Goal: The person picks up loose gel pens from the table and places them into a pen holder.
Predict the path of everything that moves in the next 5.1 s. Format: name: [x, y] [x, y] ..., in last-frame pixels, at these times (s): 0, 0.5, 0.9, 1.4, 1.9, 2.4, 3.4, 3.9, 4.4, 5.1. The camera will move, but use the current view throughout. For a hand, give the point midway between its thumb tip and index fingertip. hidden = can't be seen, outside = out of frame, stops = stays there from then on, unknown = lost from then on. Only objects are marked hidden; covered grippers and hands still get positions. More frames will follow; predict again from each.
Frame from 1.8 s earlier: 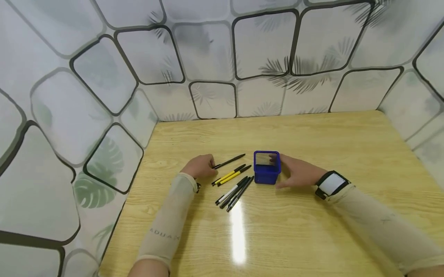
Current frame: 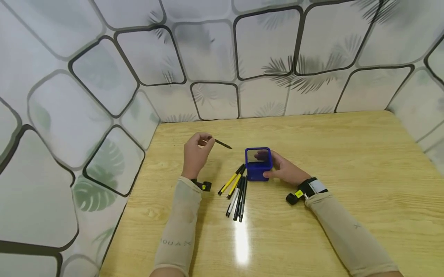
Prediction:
black gel pen: [219, 142] [233, 136] [236, 143] [238, 146] [242, 148] [253, 163] stops
yellow gel pen: [232, 179] [232, 179] [232, 179] [232, 179] [232, 179] [232, 179] [232, 179] [232, 180] [232, 180] [232, 163]
left hand: [214, 138] [218, 136] [224, 140] [227, 142] [230, 135] [214, 127] [222, 170] [224, 186] [225, 189] [222, 163]

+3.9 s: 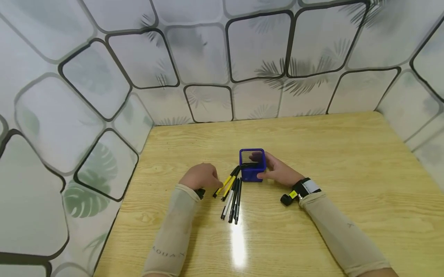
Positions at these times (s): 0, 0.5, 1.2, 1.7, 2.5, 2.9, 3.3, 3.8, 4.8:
yellow gel pen: [226, 182] [226, 182] [226, 165] [217, 151] [216, 142] [219, 146] [222, 150] [222, 152] [221, 156]
left hand: [219, 188] [220, 191] [216, 166] [211, 152] [208, 146] [212, 149] [216, 151] [218, 150] [220, 151]

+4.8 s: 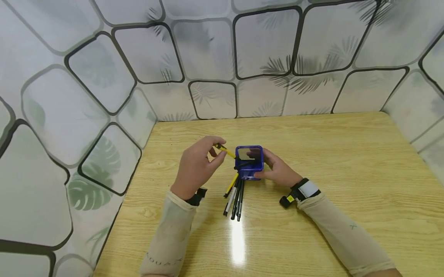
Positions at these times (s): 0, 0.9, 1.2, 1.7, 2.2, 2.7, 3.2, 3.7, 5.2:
blue square pen holder: [249, 162] [249, 163] [253, 160] [259, 159] stops
yellow gel pen: [228, 152] [252, 158] stops
yellow gel pen: [232, 182] [232, 182] [232, 182] [232, 182] [234, 180] [234, 179] [235, 178] [232, 175] [229, 131]
left hand: [225, 147] [221, 135] [223, 146] [226, 174] [228, 184] [230, 186] [231, 186] [230, 184] [225, 138]
right hand: [251, 162] [251, 163] [254, 160] [260, 157] [259, 158] [259, 158] [259, 157] stops

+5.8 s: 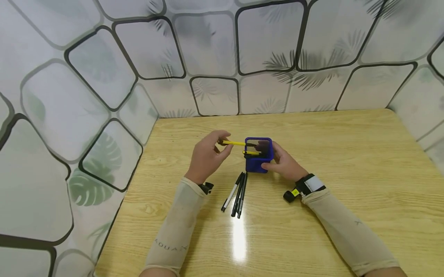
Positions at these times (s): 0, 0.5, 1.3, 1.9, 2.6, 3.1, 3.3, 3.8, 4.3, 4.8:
yellow gel pen: [239, 143] [237, 144] [241, 147] [254, 144] stops
white and black gel pen: [232, 192] [232, 192] [232, 192] [232, 192] [230, 190] [230, 191] [230, 190] [229, 190] [223, 172] [221, 145]
left hand: [231, 141] [230, 140] [234, 139] [233, 162] [231, 190] [229, 189] [229, 189] [229, 189] [225, 173] [223, 144]

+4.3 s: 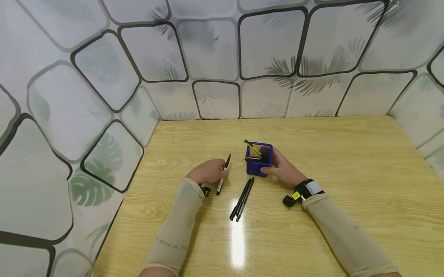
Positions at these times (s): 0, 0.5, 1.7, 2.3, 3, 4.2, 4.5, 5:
white and black gel pen: [223, 175] [221, 148] [231, 138] [236, 138] [237, 147] [240, 149] [248, 155] [253, 153]
left hand: [226, 175] [224, 147] [226, 142] [226, 140] [228, 144] [232, 144] [228, 139] [231, 145]

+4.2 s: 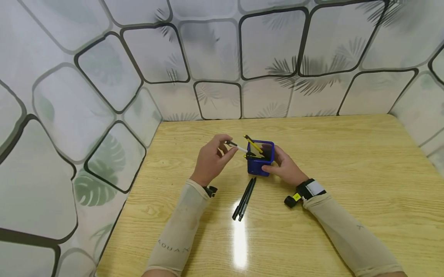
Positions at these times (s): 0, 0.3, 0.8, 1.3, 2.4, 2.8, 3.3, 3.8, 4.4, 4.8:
white and black gel pen: [242, 148] [250, 155] [254, 153] stops
black gel pen: [242, 199] [242, 199] [242, 199] [242, 199] [242, 199] [242, 198] [242, 198] [241, 195] [241, 183] [244, 169]
left hand: [234, 144] [230, 138] [233, 145] [242, 180] [244, 197] [242, 198] [241, 200] [240, 197] [239, 183] [247, 169]

